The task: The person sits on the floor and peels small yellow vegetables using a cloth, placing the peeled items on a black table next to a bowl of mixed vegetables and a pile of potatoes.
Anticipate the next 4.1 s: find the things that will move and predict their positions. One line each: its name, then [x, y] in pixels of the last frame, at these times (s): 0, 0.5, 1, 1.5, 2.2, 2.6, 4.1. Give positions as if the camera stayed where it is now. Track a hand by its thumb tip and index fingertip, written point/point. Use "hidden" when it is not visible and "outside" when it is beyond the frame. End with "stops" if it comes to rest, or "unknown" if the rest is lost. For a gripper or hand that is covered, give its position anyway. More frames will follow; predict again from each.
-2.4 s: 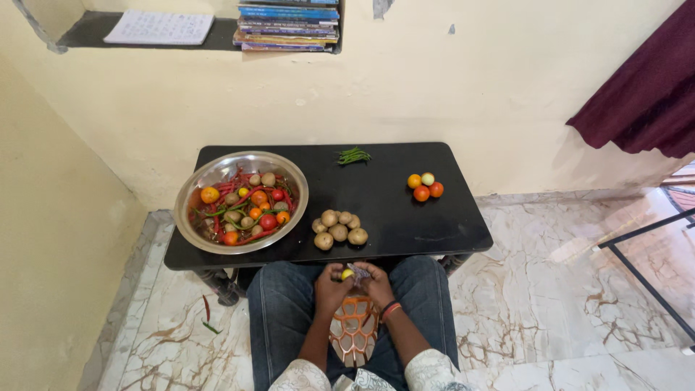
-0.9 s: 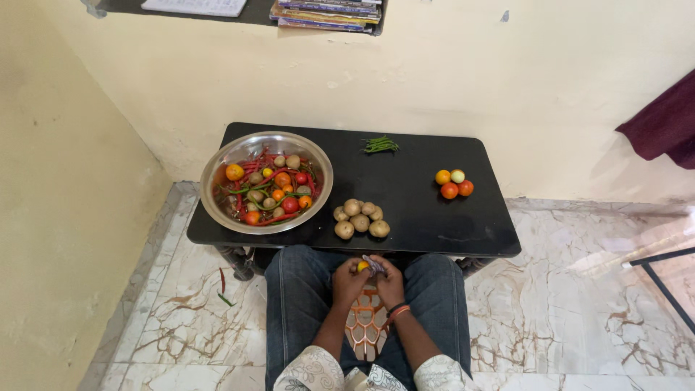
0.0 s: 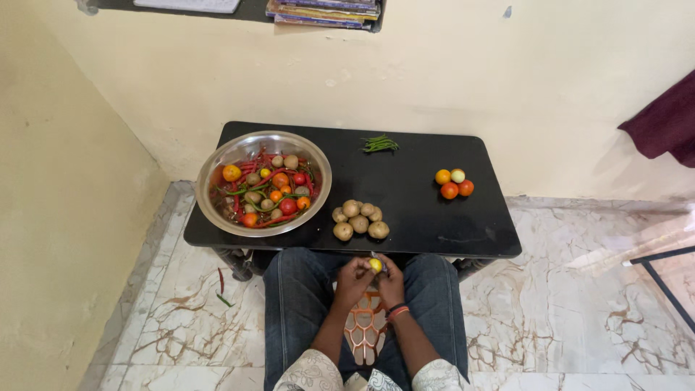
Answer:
small yellow lemon: [376, 264] [364, 264] [365, 267] [360, 265] [364, 264] [368, 260] [357, 269]
purple patterned cloth: [380, 269] [371, 268] [372, 266] [369, 268] [371, 264] [376, 262] [365, 265]

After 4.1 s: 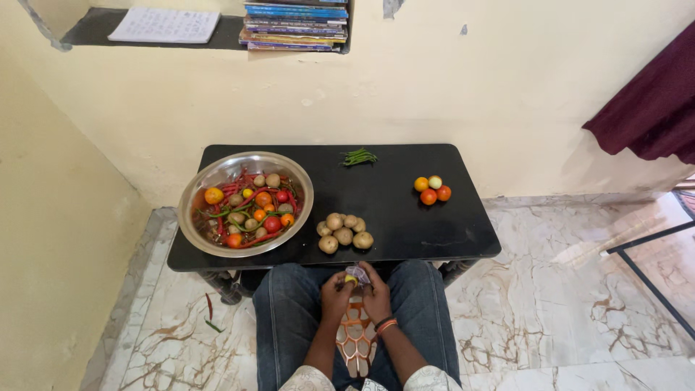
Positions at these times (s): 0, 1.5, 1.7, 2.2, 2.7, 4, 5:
purple patterned cloth: [358, 275] [354, 263] [357, 268] [360, 269] [354, 266] [358, 258] [359, 266]
left hand: [357, 274]/[354, 264] [359, 270]/[354, 260] [363, 273]/[357, 263] [363, 274]/[357, 262] [359, 273]/[355, 262] [357, 273]/[359, 264] [364, 280]/[365, 273]
right hand: [369, 285]/[363, 263] [365, 277]/[354, 258] [362, 277]/[355, 257] [361, 279]/[356, 257] [366, 280]/[355, 258] [346, 286]/[346, 268] [357, 277]/[354, 271]

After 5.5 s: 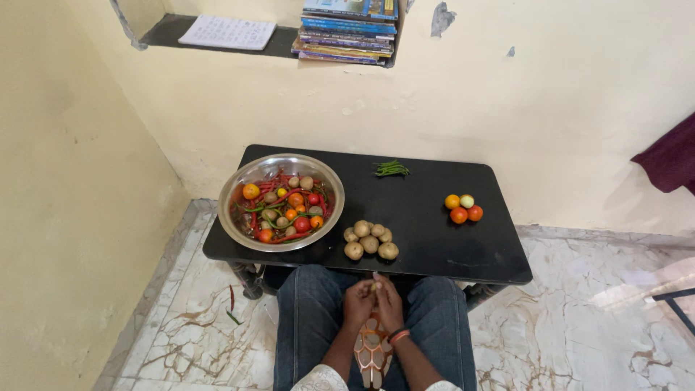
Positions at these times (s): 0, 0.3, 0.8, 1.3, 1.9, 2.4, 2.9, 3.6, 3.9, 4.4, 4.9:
small yellow lemon: hidden hidden [375, 276] [386, 286] [383, 291] [373, 279] [378, 281] [374, 288] [368, 278] [381, 285] [380, 282]
purple patterned cloth: [379, 271] [379, 271] [379, 272] [387, 295] [381, 283] [376, 274] [381, 296] [378, 298] [379, 297] [381, 297] [382, 290]
left hand: [380, 282]/[382, 273] [385, 287]/[386, 277] [382, 274]/[375, 260] [388, 291]/[386, 278] [385, 295]/[386, 286] [382, 279]/[371, 272] [385, 283]/[376, 272] [382, 285]/[373, 275] [375, 279]/[367, 272] [382, 277]/[378, 268] [384, 276]/[382, 264]
right hand: [378, 279]/[373, 273] [381, 278]/[372, 273] [382, 279]/[379, 267] [400, 272]/[377, 271] [391, 278]/[376, 278] [377, 288]/[376, 272] [393, 273]/[373, 271] [390, 273]/[370, 269] [374, 281]/[370, 267] [392, 273]/[377, 269] [396, 273]/[379, 264]

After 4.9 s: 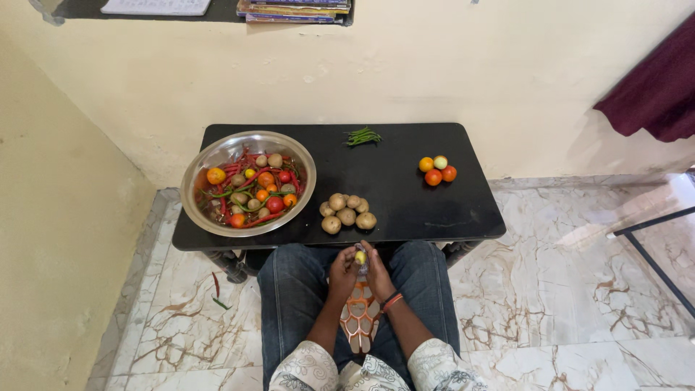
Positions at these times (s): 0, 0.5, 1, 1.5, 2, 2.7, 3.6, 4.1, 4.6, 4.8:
purple patterned cloth: [363, 265] [365, 267] [367, 269] [347, 253] [364, 267] [360, 270] [367, 260] [360, 257] [366, 260] [363, 264]
left hand: [363, 251]/[360, 239] [359, 255]/[355, 244] [372, 260]/[371, 252] [358, 251]/[355, 243] [364, 255]/[366, 250] [359, 256]/[355, 245] [374, 259]/[375, 252] [361, 246]/[359, 241] [370, 261]/[372, 255] [364, 251]/[364, 244]
right hand: [375, 247]/[358, 239] [361, 259]/[355, 245] [384, 243]/[357, 245] [353, 261]/[347, 247] [369, 246]/[357, 244] [360, 250]/[353, 242] [371, 242]/[358, 241] [362, 251]/[358, 240] [374, 246]/[362, 248] [370, 246]/[358, 245]

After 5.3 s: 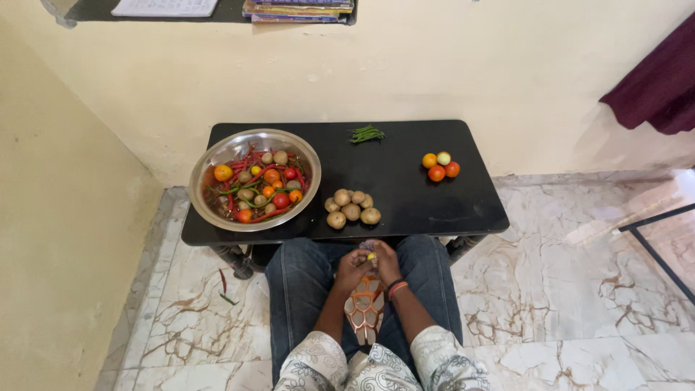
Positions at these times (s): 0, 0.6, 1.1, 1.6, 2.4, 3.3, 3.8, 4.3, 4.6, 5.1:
small yellow lemon: [371, 256] [355, 255] [387, 218] [446, 199] [440, 183] [431, 177] stops
purple patterned cloth: [370, 251] [362, 257] [395, 244] [455, 208] [447, 192] [445, 164] [465, 179] [459, 189] [451, 192] [444, 191]
pale whitish-green round vegetable: [443, 159] [443, 159] [443, 159] [443, 159] [443, 159] [437, 155] [456, 165] [449, 176] [439, 173] [439, 173]
left hand: [378, 255]/[377, 248] [364, 252]/[360, 244] [390, 226]/[385, 214] [410, 221]/[411, 208] [387, 244]/[386, 236] [391, 249]/[391, 242] [390, 248]/[389, 241] [392, 249]/[391, 242] [393, 251]/[392, 244] [387, 250]/[387, 241]
right hand: [375, 239]/[367, 238] [364, 257]/[359, 244] [403, 239]/[395, 232] [439, 206]/[447, 202] [433, 193]/[448, 185] [434, 165]/[446, 162] [451, 175]/[462, 173] [450, 189]/[459, 181] [435, 192]/[457, 183] [427, 193]/[450, 186]

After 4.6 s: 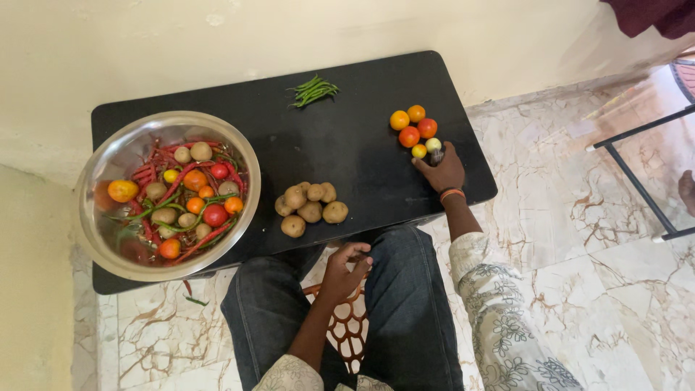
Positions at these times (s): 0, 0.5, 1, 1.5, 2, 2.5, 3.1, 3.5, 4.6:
purple patterned cloth: [435, 157] [426, 158] [399, 170] [354, 228] [345, 241] [348, 245] [337, 223] [331, 252] [340, 268]
small deep-yellow lemon: [170, 175] [170, 175] [170, 175] [170, 175] [170, 175] [215, 199] [275, 232] [318, 256] [324, 271]
left hand: [371, 259]/[370, 248] [365, 261]/[363, 248] [245, 231]/[239, 218] [153, 236]/[158, 232] [132, 189]/[135, 187] [165, 164]/[167, 161] [280, 236]/[269, 219] [320, 255]/[307, 241] [329, 273]/[317, 256]
right hand: [415, 161]/[443, 145] [406, 164]/[433, 150] [396, 175]/[398, 164] [354, 228]/[349, 217] [346, 244]/[340, 232] [349, 244]/[342, 233] [338, 236]/[336, 211] [341, 263]/[328, 239] [344, 274]/[336, 255]

